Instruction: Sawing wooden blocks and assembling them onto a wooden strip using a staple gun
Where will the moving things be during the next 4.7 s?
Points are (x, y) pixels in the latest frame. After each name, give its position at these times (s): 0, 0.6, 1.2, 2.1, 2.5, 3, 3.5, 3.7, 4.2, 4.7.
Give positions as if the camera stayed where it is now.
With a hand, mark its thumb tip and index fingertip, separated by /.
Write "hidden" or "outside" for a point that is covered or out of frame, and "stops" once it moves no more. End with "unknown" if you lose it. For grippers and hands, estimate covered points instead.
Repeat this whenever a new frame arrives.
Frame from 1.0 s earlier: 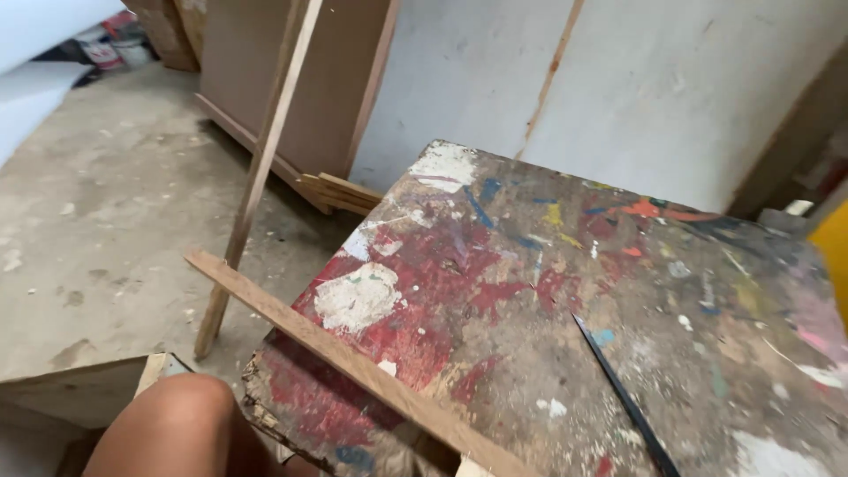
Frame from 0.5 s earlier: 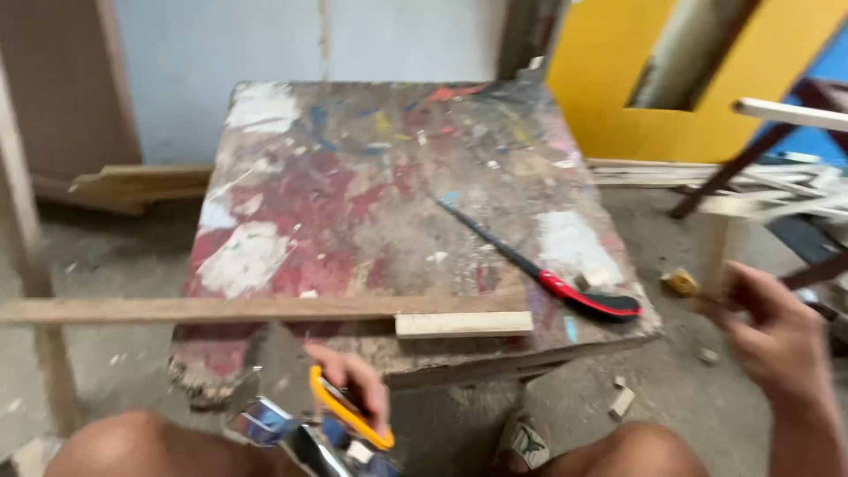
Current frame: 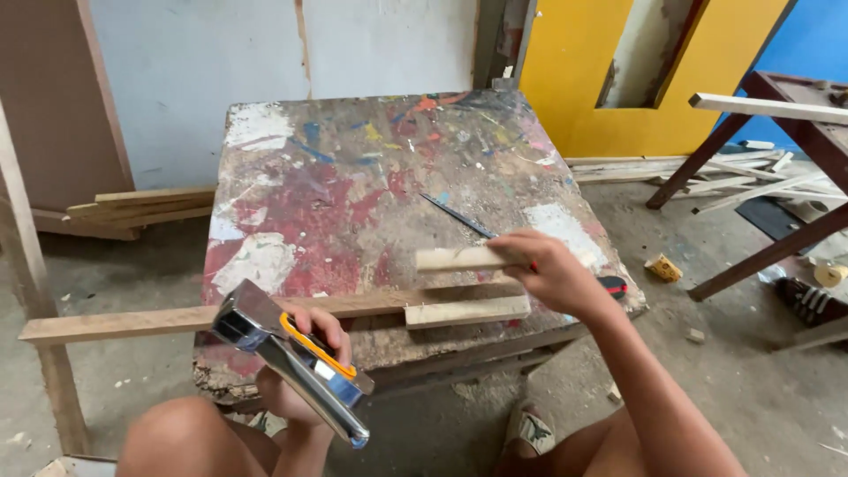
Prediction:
chrome and yellow staple gun: (289, 358) (306, 369) (465, 390) (471, 454) (464, 470) (467, 458) (461, 454) (462, 454) (454, 471) outside
short pale wooden block: (470, 258) (436, 272) (436, 272) (442, 269) (452, 272) (462, 274) (462, 274) (461, 274) (461, 270) (454, 270)
left hand: (279, 354)/(307, 333) (290, 362)/(327, 345) (405, 307)/(406, 296) (426, 278)/(424, 262) (434, 275)/(436, 264) (433, 259)/(440, 256) (431, 338)/(427, 255) (435, 330)/(425, 266) (433, 329)/(423, 271) (436, 331)/(426, 273)
right hand: (504, 271)/(486, 244) (487, 281)/(477, 261) (464, 439)/(449, 409) outside/(474, 470) outside outside outside/(466, 473) outside/(469, 475) outside outside

